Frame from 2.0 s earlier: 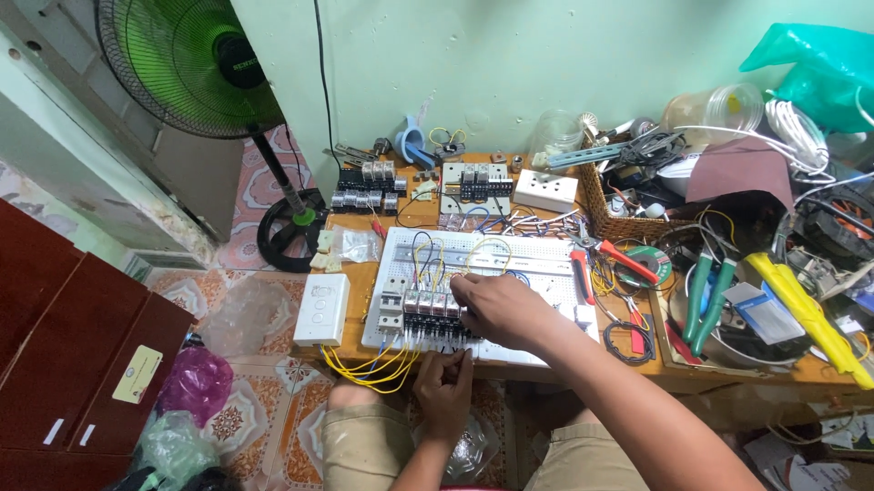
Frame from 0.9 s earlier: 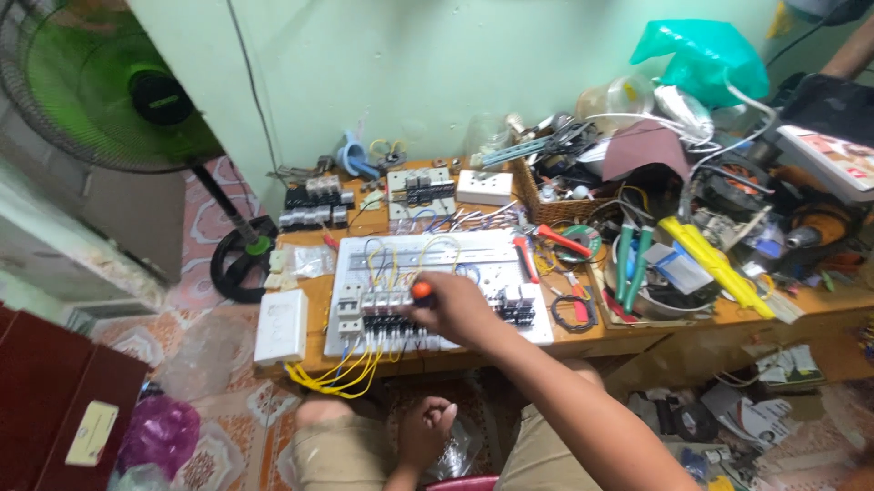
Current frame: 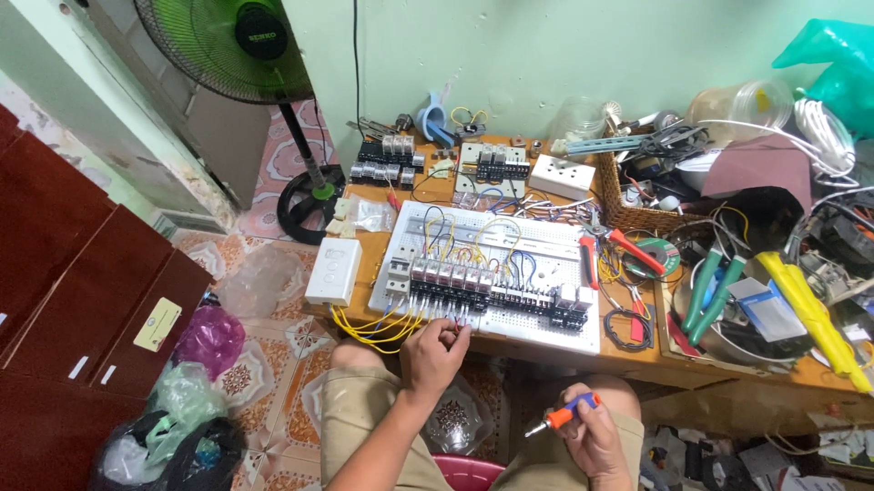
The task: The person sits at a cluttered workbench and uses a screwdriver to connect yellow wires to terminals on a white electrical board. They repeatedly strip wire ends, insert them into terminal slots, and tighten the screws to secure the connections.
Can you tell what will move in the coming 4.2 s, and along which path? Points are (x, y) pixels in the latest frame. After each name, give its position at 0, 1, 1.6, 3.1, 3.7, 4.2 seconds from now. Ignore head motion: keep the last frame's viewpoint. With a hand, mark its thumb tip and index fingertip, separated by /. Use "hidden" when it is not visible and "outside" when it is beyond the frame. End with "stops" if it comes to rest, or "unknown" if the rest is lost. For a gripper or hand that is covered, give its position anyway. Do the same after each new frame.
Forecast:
orange and blue screwdriver: (563, 415) (562, 416) (560, 416) (521, 300) stops
short yellow wire with white ends: hidden hidden (608, 191) (464, 297) (463, 307) (459, 321)
left hand: (469, 329)/(456, 335) (645, 289)/(641, 298) (601, 211)/(612, 196) (469, 295)/(458, 295) (468, 311)/(462, 302) (466, 321)/(463, 314)
right hand: (580, 402)/(568, 402) (574, 404)/(564, 402) (573, 401)/(565, 399) (532, 285)/(526, 288) stops

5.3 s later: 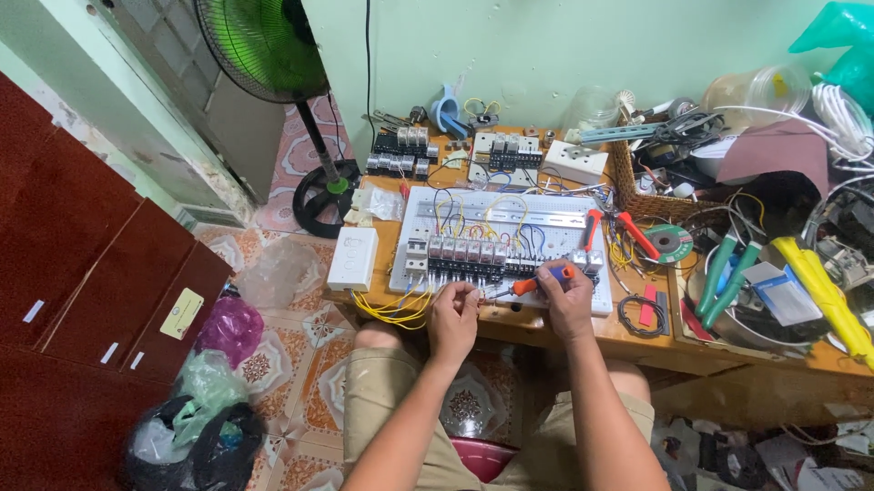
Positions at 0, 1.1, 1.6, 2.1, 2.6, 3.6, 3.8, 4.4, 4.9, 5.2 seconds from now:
orange and blue screwdriver: (531, 284) (536, 282) (557, 296) (544, 297) (545, 315) (570, 355) (570, 358) (593, 357) (582, 324) (568, 323)
short yellow wire with white ends: (474, 306) (489, 305) (492, 317) (505, 317) (499, 323) (506, 322) (506, 319) (507, 315) (502, 345) (502, 368)
left hand: (476, 291)/(475, 291) (492, 307)/(492, 302) (501, 313)/(502, 311) (503, 323)/(502, 312) (491, 305)/(492, 311) (492, 297)/(488, 311) (493, 297)/(487, 313) (492, 295)/(490, 307) (510, 319)/(506, 324) (526, 346)/(528, 357)
right hand: (541, 268)/(538, 273) (544, 269)/(545, 275) (551, 268)/(552, 278) (512, 291)/(518, 285) (511, 313)/(520, 307) (544, 343)/(547, 345) (542, 347)/(544, 349) (579, 340)/(566, 334) (555, 314)/(555, 300) (536, 318)/(533, 318)

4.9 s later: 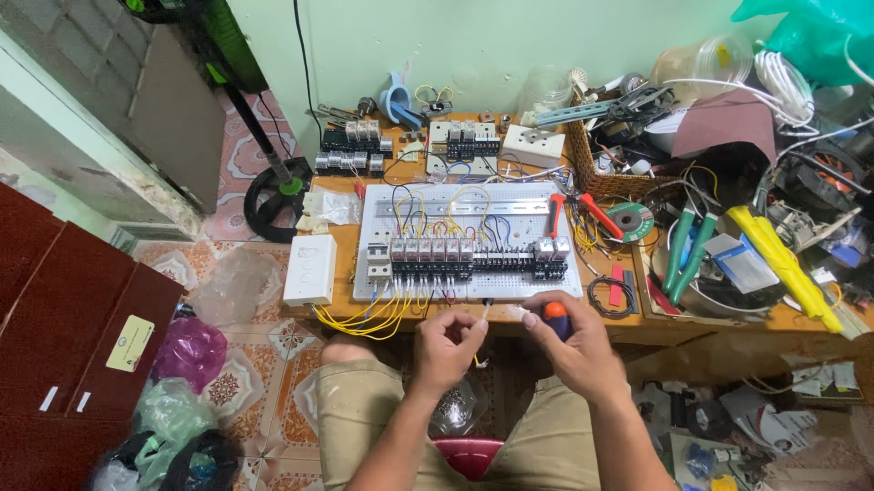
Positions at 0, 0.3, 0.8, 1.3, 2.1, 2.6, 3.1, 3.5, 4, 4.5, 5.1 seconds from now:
orange and blue screwdriver: (556, 323) (541, 322) (544, 327) (524, 318) (543, 314) (543, 317) (530, 269) (485, 248) (472, 248) hidden hidden
short yellow wire with white ends: (477, 349) (478, 378) (480, 382) (475, 352) hidden hidden hidden (457, 294) hidden hidden hidden
left hand: (482, 322)/(479, 327) (501, 353)/(503, 363) (500, 356)/(503, 367) (487, 345)/(483, 342) (462, 297)/(462, 304) (461, 297)/(459, 305) (463, 291)/(460, 298) stops
right hand: (528, 316)/(527, 301) (509, 321)/(506, 320) (511, 331)/(510, 323) (490, 322)/(495, 315) (513, 313)/(515, 306) (520, 309)/(514, 306) (509, 264)/(508, 254) (467, 246)/(474, 235) (459, 261)/(464, 242) (464, 257)/(472, 240) (466, 261)/(461, 236)

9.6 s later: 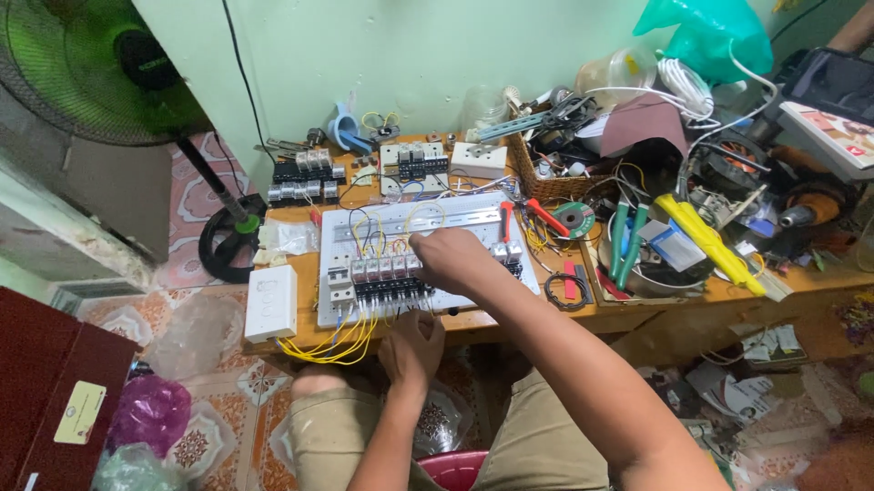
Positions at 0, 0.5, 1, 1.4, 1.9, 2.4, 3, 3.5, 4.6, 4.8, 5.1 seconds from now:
orange and blue screwdriver: hidden hidden hidden hidden (432, 258) (459, 305) (478, 312) (473, 300) (459, 278) stops
left hand: (435, 320)/(432, 325) (438, 332)/(441, 312) (453, 326)/(450, 321) (449, 314)/(441, 311) (439, 308)/(436, 310) (447, 316)/(445, 314) (443, 317)/(440, 320) (442, 319)/(440, 322) (439, 315)/(435, 321) (434, 313)/(431, 321) (427, 312)/(425, 320)
right hand: (420, 272)/(427, 255) (423, 267)/(425, 251) (423, 270)/(427, 255) (419, 270)/(425, 257) (419, 265)/(427, 250) (466, 314)/(459, 300) (450, 322)/(458, 315) (447, 302)/(448, 304) (436, 292)/(441, 288) (438, 288)/(440, 286) (441, 281)/(444, 287)

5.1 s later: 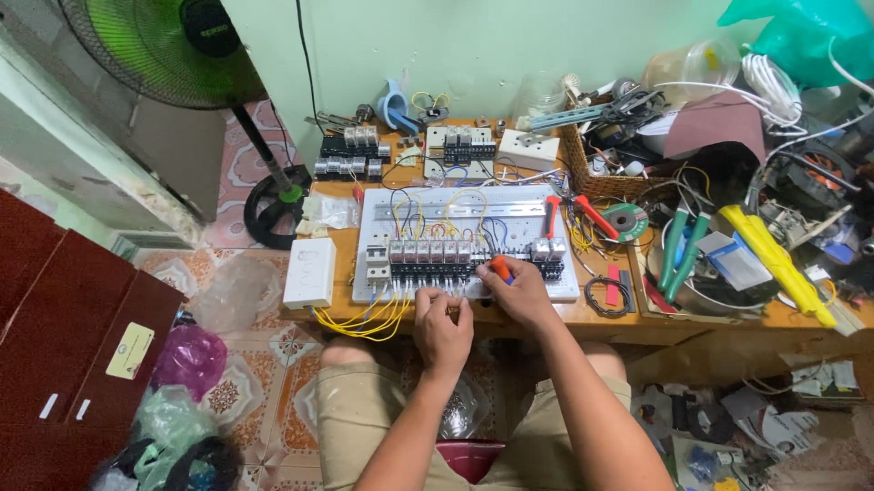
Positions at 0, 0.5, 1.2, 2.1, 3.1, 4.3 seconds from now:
right hand: (479, 272)/(481, 279) (481, 269)/(483, 278) (482, 269)/(484, 281) (482, 269)/(484, 279) (482, 271)/(484, 264) (457, 259)/(463, 243)

